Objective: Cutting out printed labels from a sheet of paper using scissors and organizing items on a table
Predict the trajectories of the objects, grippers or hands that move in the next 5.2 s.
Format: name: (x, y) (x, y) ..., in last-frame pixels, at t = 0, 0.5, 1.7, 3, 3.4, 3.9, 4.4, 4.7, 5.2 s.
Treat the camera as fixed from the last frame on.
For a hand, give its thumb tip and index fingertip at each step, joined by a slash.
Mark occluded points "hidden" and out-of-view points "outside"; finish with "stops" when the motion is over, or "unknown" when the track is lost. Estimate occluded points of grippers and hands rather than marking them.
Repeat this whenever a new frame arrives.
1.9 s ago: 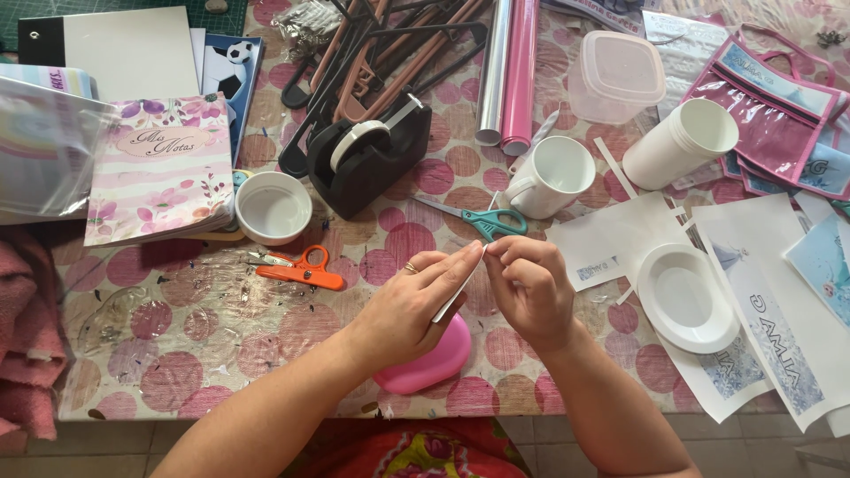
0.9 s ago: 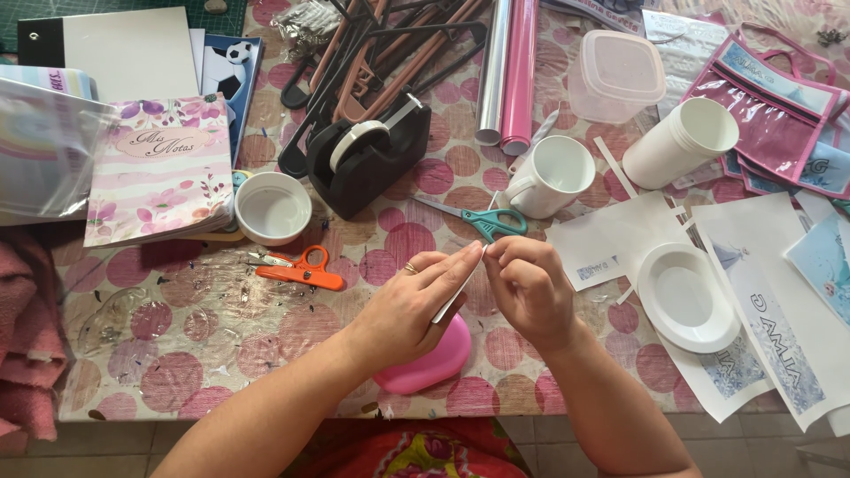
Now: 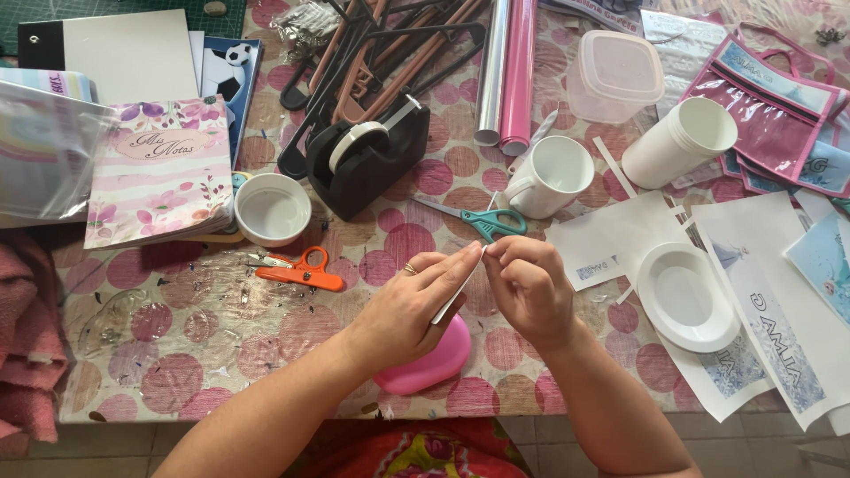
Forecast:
printed name label sticker: (458, 285) (459, 286) (466, 296) (488, 293) (561, 330) (562, 344) (559, 330) (478, 367) (428, 359)
white sticker backing paper: hidden hidden hidden (466, 258) (426, 244) (425, 252) stops
left hand: (460, 297)/(482, 253) (460, 297)/(481, 253) (472, 337)/(486, 258) (428, 252)/(426, 265) (389, 227)/(386, 236) (413, 405)/(406, 310) (405, 421)/(381, 298) (422, 394)/(390, 291) (392, 370)/(377, 308)
right hand: (489, 250)/(506, 273) (490, 249)/(505, 271) (495, 260)/(504, 285) (510, 309)/(495, 309) (575, 319)/(574, 321) (601, 335)/(600, 331) (595, 326)/(598, 313) (517, 359)/(512, 346) (463, 355)/(475, 315)

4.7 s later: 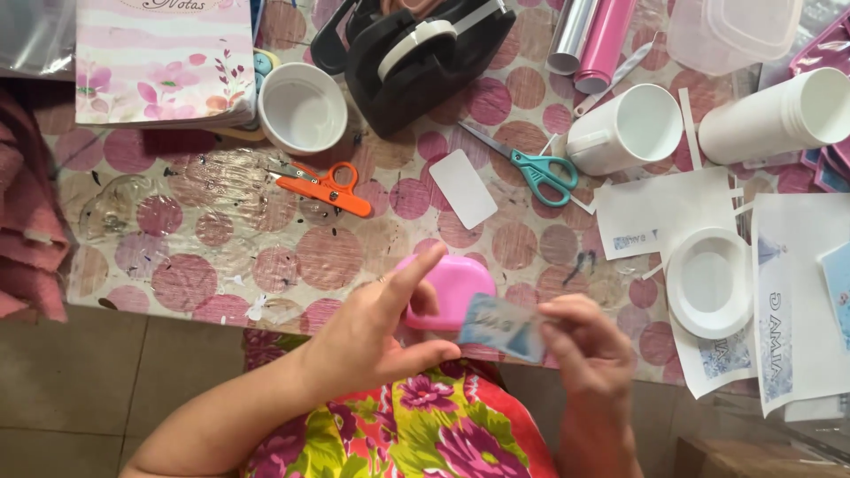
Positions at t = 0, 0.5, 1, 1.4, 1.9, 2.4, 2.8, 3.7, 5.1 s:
printed name label sticker: (503, 328) (457, 314) (445, 292) stops
left hand: (453, 355)/(440, 248) (419, 318)/(414, 253) (409, 292)/(400, 245) (412, 290)/(401, 249) (412, 289)/(398, 253) (410, 293)/(403, 257) stops
right hand: (545, 329)/(544, 316) (491, 313)/(512, 278) (480, 292)/(516, 275) (480, 291)/(516, 276) (478, 292)/(517, 280) (483, 286)/(523, 285) (482, 286)/(523, 285) (476, 291)/(517, 285) (477, 288)/(515, 282)

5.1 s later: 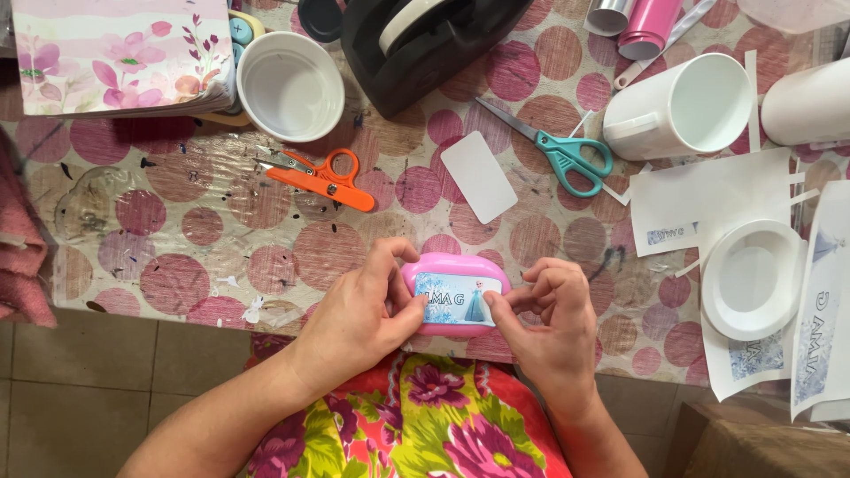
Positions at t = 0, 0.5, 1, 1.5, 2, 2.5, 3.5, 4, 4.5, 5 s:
left hand: (422, 305)/(414, 263) (423, 305)/(414, 265) (422, 305)/(416, 265) (422, 304)/(416, 263) (419, 305)/(414, 263) (422, 304)/(412, 262) (422, 304)/(412, 263) (422, 305)/(412, 262) (425, 307)/(416, 270) (442, 316)/(432, 278)
right hand: (492, 299)/(536, 298) (492, 301)/(534, 297) (493, 299)/(534, 295) (494, 301)/(537, 288) (407, 369)/(430, 288) (428, 348)/(472, 281) (452, 338)/(474, 296) (459, 341)/(473, 306) (454, 341)/(495, 309) (438, 323)/(456, 304)

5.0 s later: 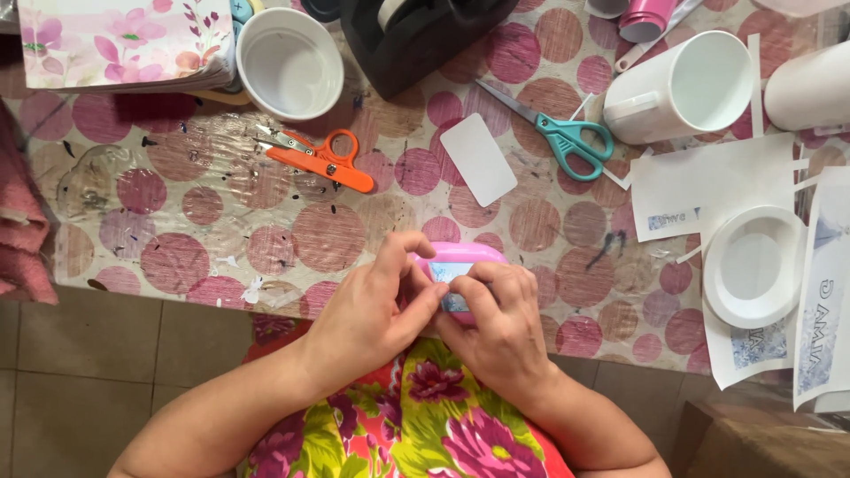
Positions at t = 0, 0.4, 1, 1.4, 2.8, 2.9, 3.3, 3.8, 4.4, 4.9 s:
printed name label sticker: (450, 281) (449, 282) (470, 283) (475, 285) (495, 312) (497, 307) (491, 302) (492, 300) (490, 311) (503, 303)
pink oval plastic case: (458, 272) (457, 277) (453, 286) (454, 286) (472, 294) stops
left hand: (441, 295)/(431, 256) (435, 329)/(429, 307) (437, 324)/(428, 305) (438, 324)/(428, 304) (479, 334)/(478, 296) (481, 335)/(480, 296) (472, 341)/(476, 296) (472, 342)/(474, 293) (473, 351)/(468, 303) (480, 342)/(476, 296)
right hand: (437, 304)/(455, 284) (441, 302)/(452, 300) (457, 298)/(469, 308) (478, 298)/(490, 308) (458, 371)/(500, 269) (449, 385)/(505, 268) (434, 370)/(491, 293) (437, 360)/(493, 296) (434, 351)/(482, 302) (525, 308)/(521, 315)

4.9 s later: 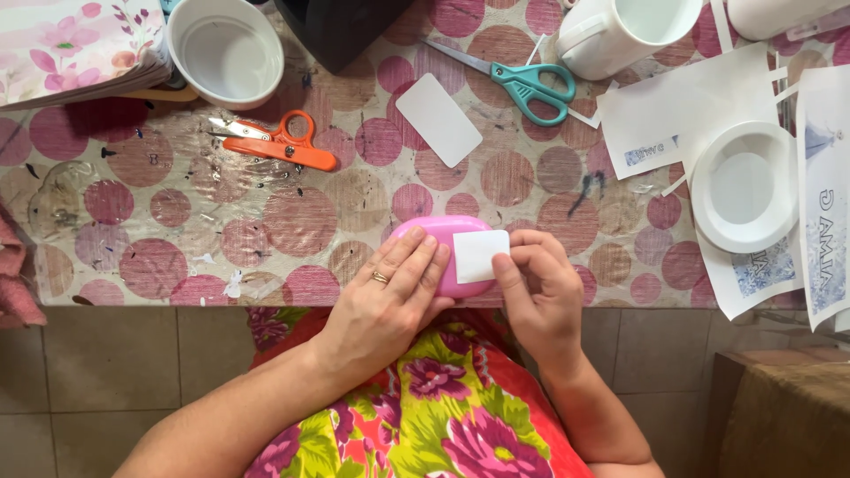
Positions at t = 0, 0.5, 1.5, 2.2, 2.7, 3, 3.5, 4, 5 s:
printed name label sticker: (481, 255) (496, 255) (463, 262) (460, 260) (459, 261) (459, 261) (448, 262) (476, 254) (464, 250)
left hand: (460, 295)/(449, 249) (462, 298)/(448, 249) (467, 296)/(464, 263) (450, 296)/(462, 258) (458, 303)/(461, 265) (449, 298)/(460, 262) (448, 297)/(454, 257) (437, 289)/(452, 246) (434, 304)/(406, 224)
right hand: (502, 255)/(501, 264) (531, 249)/(513, 263) (441, 377)/(450, 274) (441, 350)/(474, 267) (438, 324)/(493, 238) (452, 348)/(490, 271) (440, 312)/(471, 241) (434, 321)/(466, 249) (416, 329)/(456, 251)

